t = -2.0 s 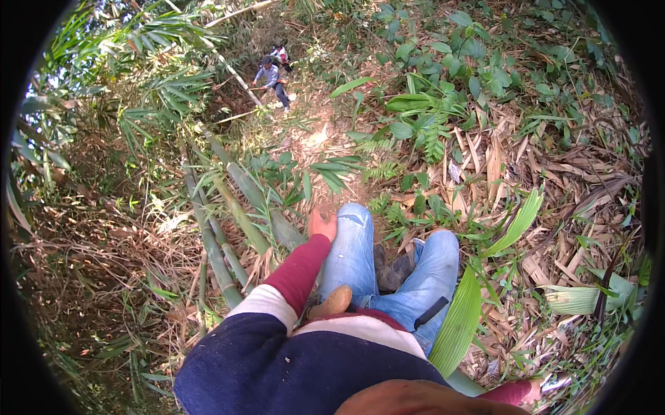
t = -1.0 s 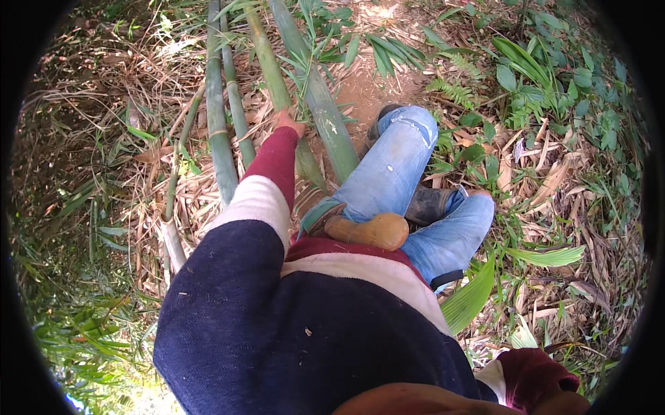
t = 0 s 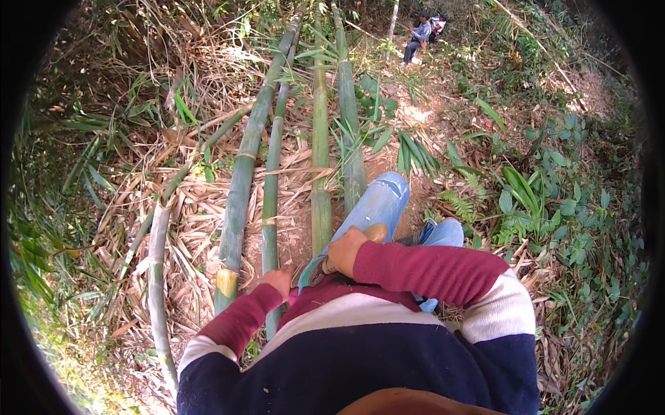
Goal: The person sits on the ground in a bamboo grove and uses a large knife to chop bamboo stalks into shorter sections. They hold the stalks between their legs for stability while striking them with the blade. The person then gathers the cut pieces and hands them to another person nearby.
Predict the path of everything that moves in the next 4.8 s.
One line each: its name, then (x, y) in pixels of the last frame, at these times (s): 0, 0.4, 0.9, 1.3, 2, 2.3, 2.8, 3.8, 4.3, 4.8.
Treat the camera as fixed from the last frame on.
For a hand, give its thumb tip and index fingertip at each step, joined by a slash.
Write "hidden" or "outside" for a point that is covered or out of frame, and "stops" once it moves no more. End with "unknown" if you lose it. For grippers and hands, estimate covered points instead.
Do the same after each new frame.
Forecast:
large knife with wooden handle: (335, 261) (531, 145) (348, 169) (422, 136) (454, 160) (346, 202) (337, 197) (335, 166) (346, 166) (347, 159)
left hand: (290, 287)/(292, 264) (285, 295)/(287, 267) (283, 287)/(267, 281) (286, 288)/(267, 285) (274, 295)/(262, 295) (274, 301)/(262, 301) (273, 301)/(263, 302) (229, 201)/(214, 192) (260, 207)/(244, 193) (258, 205)/(249, 200)
right hand: (340, 264)/(342, 258) (550, 192)/(547, 166) (345, 182)/(341, 185) (411, 168)/(404, 161) (438, 191)/(434, 185) (335, 230)/(341, 232) (323, 216)/(335, 219) (324, 196)/(336, 192) (330, 195)/(339, 191) (329, 187)/(335, 185)

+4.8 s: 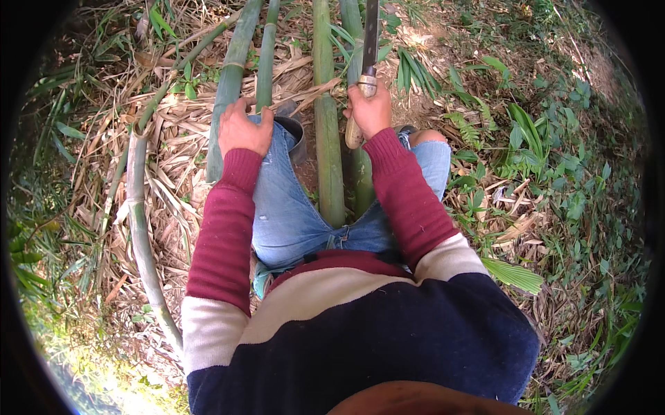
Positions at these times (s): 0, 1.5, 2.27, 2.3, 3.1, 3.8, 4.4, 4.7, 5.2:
large knife with wooden handle: (370, 62) (362, 115) (363, 98) (360, 100) (354, 126) (357, 112) (320, 112) (329, 118) (312, 116)
right hand: (350, 90)/(356, 89) (350, 137)/(353, 140) (355, 121)/(366, 118) (354, 122)/(363, 120) (350, 148)/(364, 143) (352, 136)/(363, 132) (326, 147)/(340, 130) (332, 149)/(340, 140) (332, 147)/(338, 137)

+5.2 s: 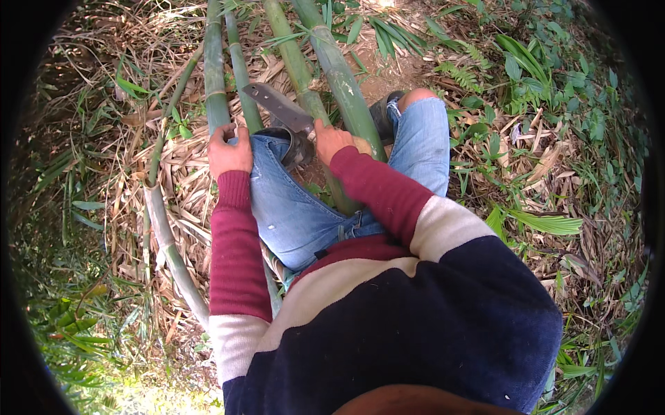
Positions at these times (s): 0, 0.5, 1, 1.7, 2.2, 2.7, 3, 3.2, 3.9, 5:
large knife with wooden handle: (294, 117) (319, 111) (291, 117) (299, 115) (318, 111) (312, 113) (322, 116) (301, 116) (306, 112) (331, 113)
right hand: (324, 139)/(327, 127) (329, 138)/(337, 125) (315, 148)/(322, 132) (319, 148)/(326, 133) (329, 144)/(337, 129) (327, 143)/(334, 129) (332, 143)/(340, 131) (326, 148)/(334, 135) (323, 145)/(331, 131) (334, 141)/(343, 132)

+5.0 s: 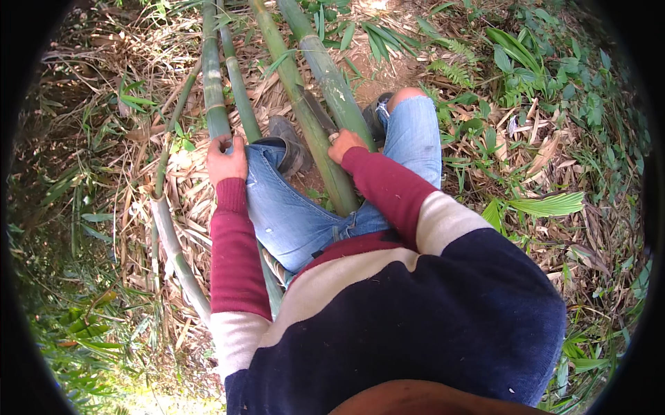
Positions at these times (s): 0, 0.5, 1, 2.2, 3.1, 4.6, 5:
large knife with wooden handle: (324, 120) (320, 125) (302, 124) (316, 122) (296, 118) (323, 96) (324, 94)
right hand: (329, 148)/(337, 139) (320, 144)/(328, 135) (310, 143)/(329, 140) (318, 139)/(337, 138) (310, 136)/(327, 136) (327, 112)/(336, 125) (332, 109)/(342, 123)

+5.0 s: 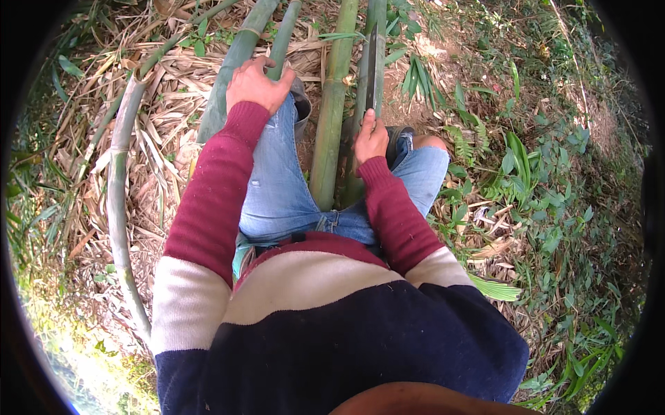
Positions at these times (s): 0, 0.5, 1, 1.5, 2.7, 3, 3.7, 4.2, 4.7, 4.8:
large knife with wooden handle: (370, 93) (357, 108) (354, 111) (357, 116) (365, 110) (384, 68) (356, 109) (371, 91) (393, 75) (392, 83)
right hand: (370, 111)/(362, 126) (358, 116)/(360, 133) (356, 118)/(357, 137) (347, 132)/(349, 142) (356, 125)/(362, 128) (362, 87)/(364, 93) (348, 130)/(352, 136) (355, 111)/(356, 117) (370, 93)/(371, 98) (374, 95)/(377, 100)

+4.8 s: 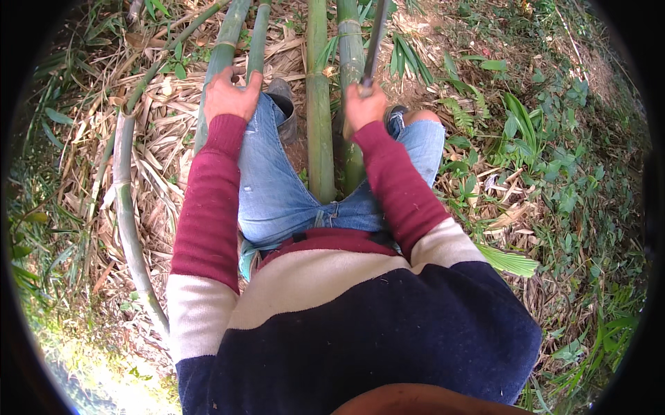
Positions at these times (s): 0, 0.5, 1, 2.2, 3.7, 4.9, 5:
large knife with wooden handle: (370, 64) (378, 53) (324, 100) (317, 96) (298, 70) (319, 71) (314, 72)
right hand: (355, 80)/(359, 84) (354, 75)/(362, 74) (319, 130)/(332, 123) (314, 131)/(328, 125) (289, 88)/(308, 93) (298, 70)/(315, 82) (299, 73)/(314, 88)

